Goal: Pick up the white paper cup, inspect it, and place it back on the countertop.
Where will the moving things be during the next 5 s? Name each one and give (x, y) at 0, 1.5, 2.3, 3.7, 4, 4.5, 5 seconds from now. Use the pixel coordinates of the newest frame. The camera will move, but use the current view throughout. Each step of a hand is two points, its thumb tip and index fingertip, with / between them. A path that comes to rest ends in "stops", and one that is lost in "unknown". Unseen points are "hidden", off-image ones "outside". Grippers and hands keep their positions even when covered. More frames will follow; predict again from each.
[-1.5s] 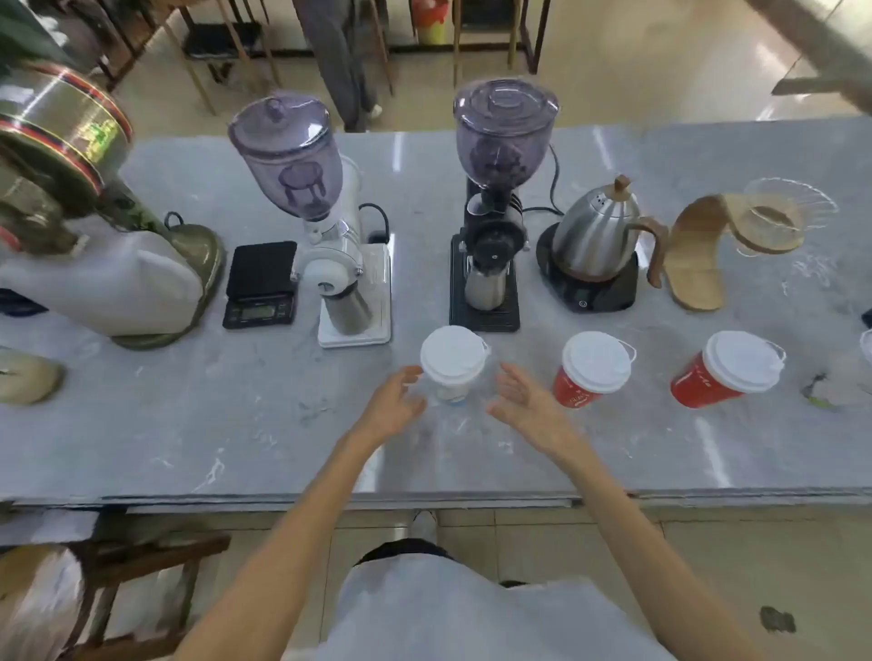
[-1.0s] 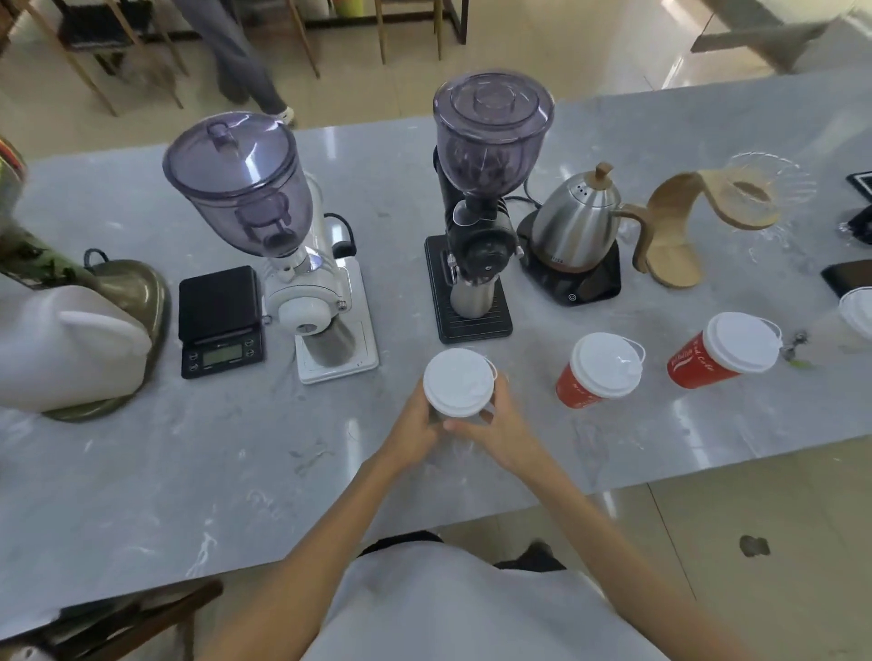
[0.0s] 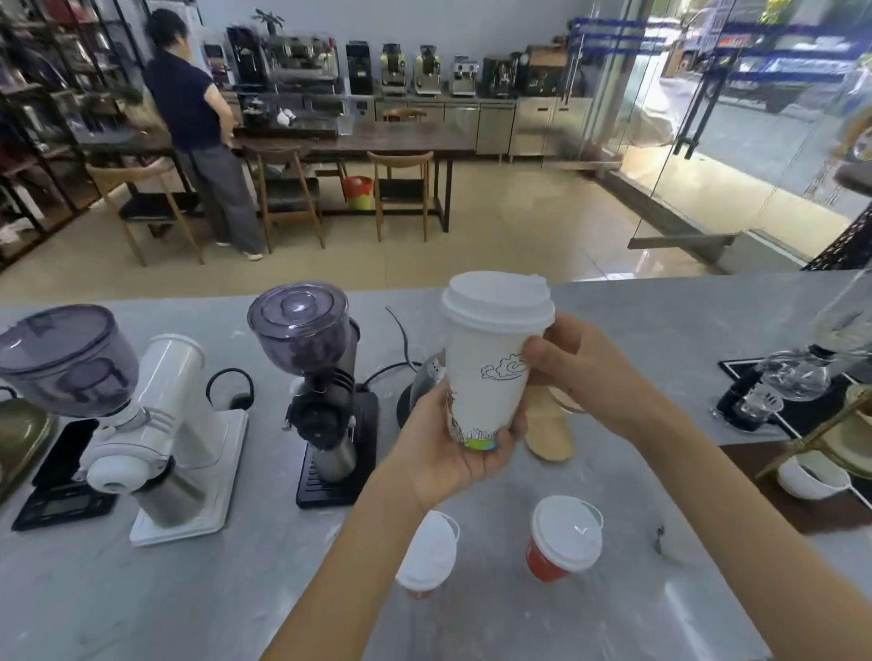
white illustrated paper cup with lid: (490, 360) (606, 147) (589, 173) (550, 183) (493, 180) (352, 225) (219, 460)
left hand: (477, 376)/(518, 381) (586, 184)/(634, 174) (538, 208)/(570, 200) (532, 201)/(573, 200) (463, 217)/(495, 199) (315, 258)/(349, 250) (244, 514)/(231, 444)
right hand: (512, 341)/(492, 320) (622, 96)/(652, 18) (596, 106)/(626, 63) (569, 123)/(573, 61) (529, 115)/(556, 59) (320, 212)/(382, 116) (188, 518)/(270, 389)

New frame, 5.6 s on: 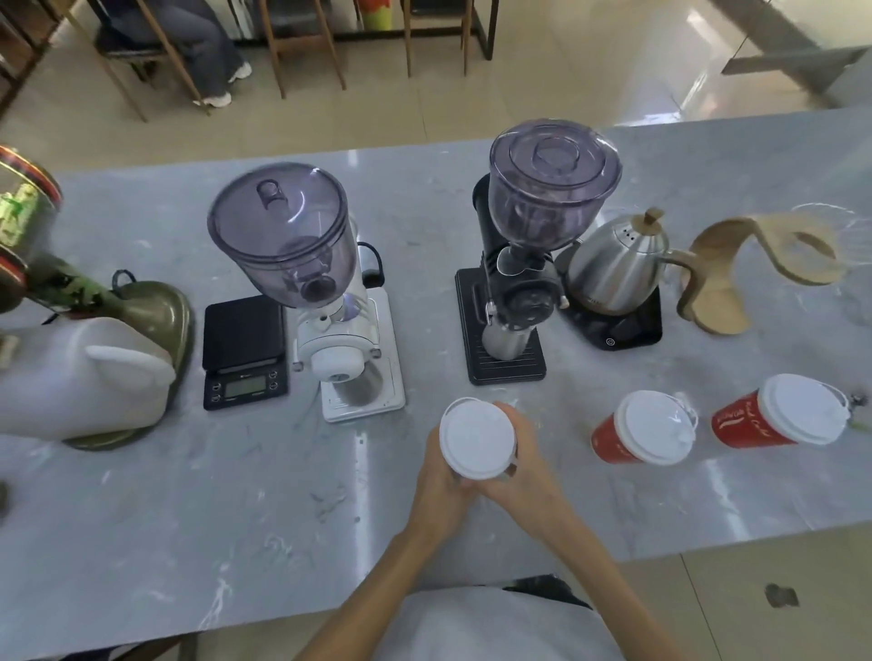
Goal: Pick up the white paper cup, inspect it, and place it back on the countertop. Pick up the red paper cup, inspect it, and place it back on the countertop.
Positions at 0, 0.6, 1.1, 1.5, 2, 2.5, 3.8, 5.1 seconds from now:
red cola paper cup with lid: (640, 431) (640, 431) (640, 431) (635, 427) (789, 268) outside outside outside
left hand: (491, 448)/(464, 411) (468, 481)/(432, 438) (574, 494)/(570, 461) (653, 449)/(628, 406) (751, 289)/(714, 273) outside outside outside
right hand: (464, 482)/(490, 409) (492, 482)/(502, 425) (660, 543)/(627, 507) (646, 465)/(663, 380) outside/(861, 177) outside unknown

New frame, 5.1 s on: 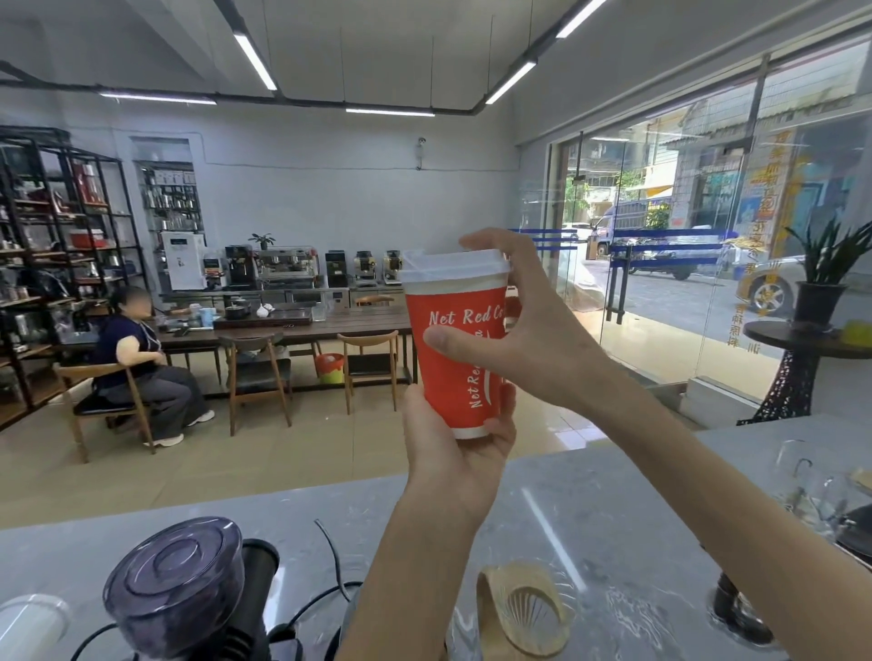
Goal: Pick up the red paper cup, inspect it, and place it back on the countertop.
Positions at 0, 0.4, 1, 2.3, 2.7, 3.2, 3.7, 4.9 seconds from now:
red cola paper cup with lid: (461, 345) (462, 353) (445, 364) (454, 370) (460, 366) (475, 361) (393, 541) outside
left hand: (439, 366)/(487, 363) (467, 381)/(517, 385) (407, 397)/(440, 384) (425, 395)/(460, 385) (433, 380)/(470, 373) (430, 376)/(456, 373) (428, 624)/(386, 539) outside
right hand: (428, 330)/(466, 242) (468, 338)/(461, 243) (422, 347)/(480, 248) (430, 357)/(479, 257) (461, 340)/(504, 257) (455, 335)/(505, 258) (379, 590)/(418, 421) outside

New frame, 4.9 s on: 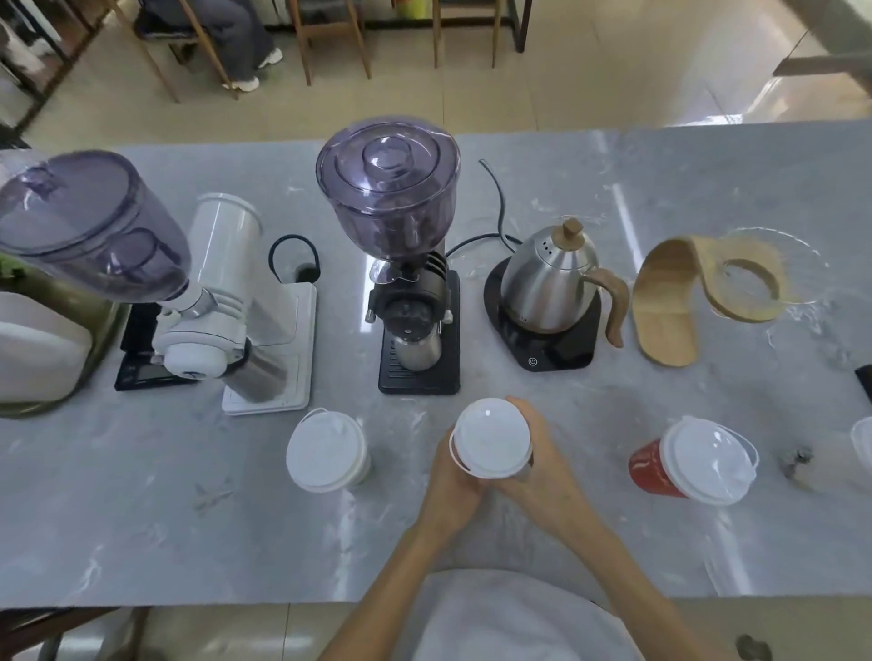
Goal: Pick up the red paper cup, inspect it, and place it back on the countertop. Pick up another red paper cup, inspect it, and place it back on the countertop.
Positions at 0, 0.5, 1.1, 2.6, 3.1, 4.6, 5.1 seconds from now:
left hand: (493, 472)/(478, 431) (503, 521)/(515, 522) (686, 502)/(656, 430) outside outside outside unknown
right hand: (480, 471)/(503, 404) (575, 534)/(566, 499) (677, 509)/(727, 421) unknown

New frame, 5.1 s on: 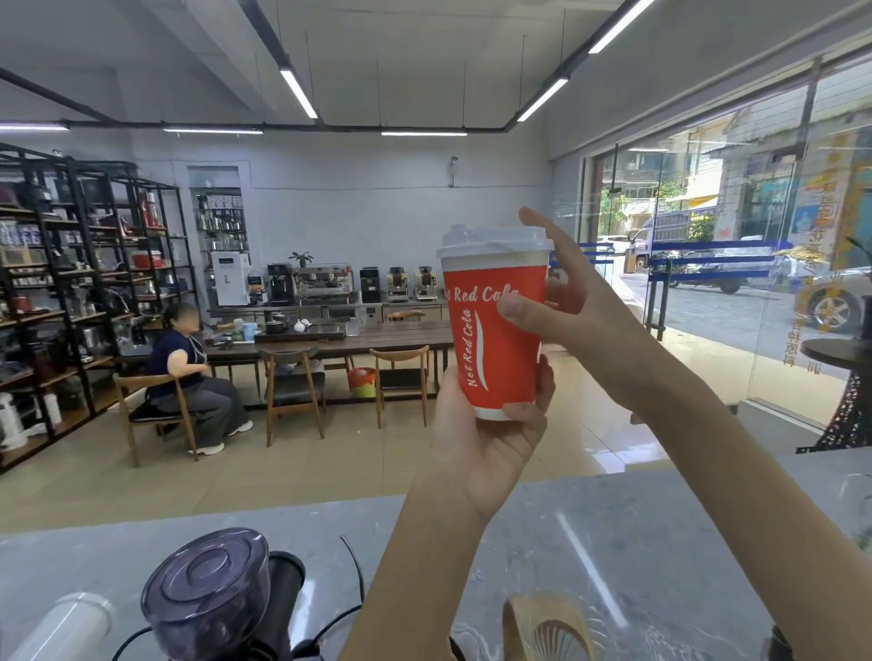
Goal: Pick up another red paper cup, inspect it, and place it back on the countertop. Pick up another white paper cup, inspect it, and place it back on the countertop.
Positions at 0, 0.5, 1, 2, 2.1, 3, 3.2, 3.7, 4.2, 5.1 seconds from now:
red cola paper cup with lid: (496, 323) (485, 333) (479, 335) (522, 571) (531, 658) outside outside outside stops
white illustrated paper cup with lid: outside outside outside outside outside outside outside outside outside (727, 364)
left hand: (471, 347)/(527, 348) (451, 369)/(494, 359) (448, 347)/(515, 355) (534, 637)/(489, 554) outside/(500, 633) outside outside outside outside (682, 391)/(752, 402)
right hand: (491, 300)/(521, 212) (465, 313)/(532, 220) (507, 308)/(549, 242) (504, 612)/(557, 440) outside/(567, 525) outside outside outside outside (771, 311)/(768, 249)

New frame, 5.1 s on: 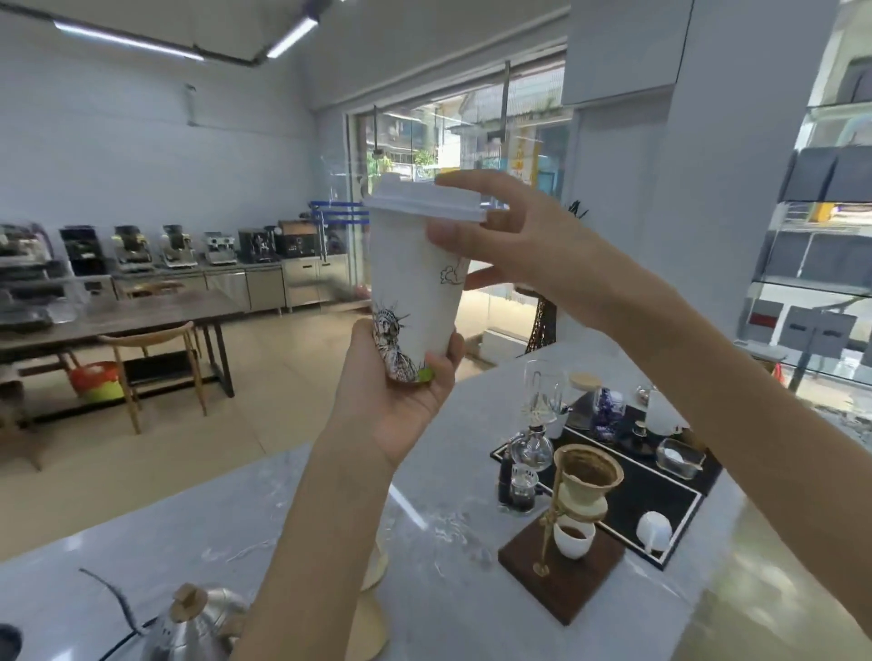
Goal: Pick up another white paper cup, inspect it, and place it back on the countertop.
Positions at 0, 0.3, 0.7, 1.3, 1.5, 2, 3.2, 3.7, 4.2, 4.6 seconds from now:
white illustrated paper cup with lid: (420, 279) (331, 259) (262, 295) (271, 303) (263, 301) (254, 301) (414, 404) (491, 598) (490, 626) (489, 631)
left hand: (402, 310)/(444, 309) (288, 320)/(335, 298) (258, 350)/(303, 311) (194, 361)/(244, 333) (209, 352)/(264, 325) (237, 345)/(292, 315) (437, 467)/(394, 413) (514, 653)/(482, 613) (492, 645)/(481, 634) (508, 659)/(478, 625)
right hand: (437, 233)/(440, 189) (297, 219)/(360, 141) (222, 256)/(280, 126) (244, 264)/(326, 159) (217, 272)/(333, 132) (267, 264)/(306, 184) (409, 434)/(432, 314) (496, 655)/(491, 560) outside/(490, 593) outside/(498, 590)

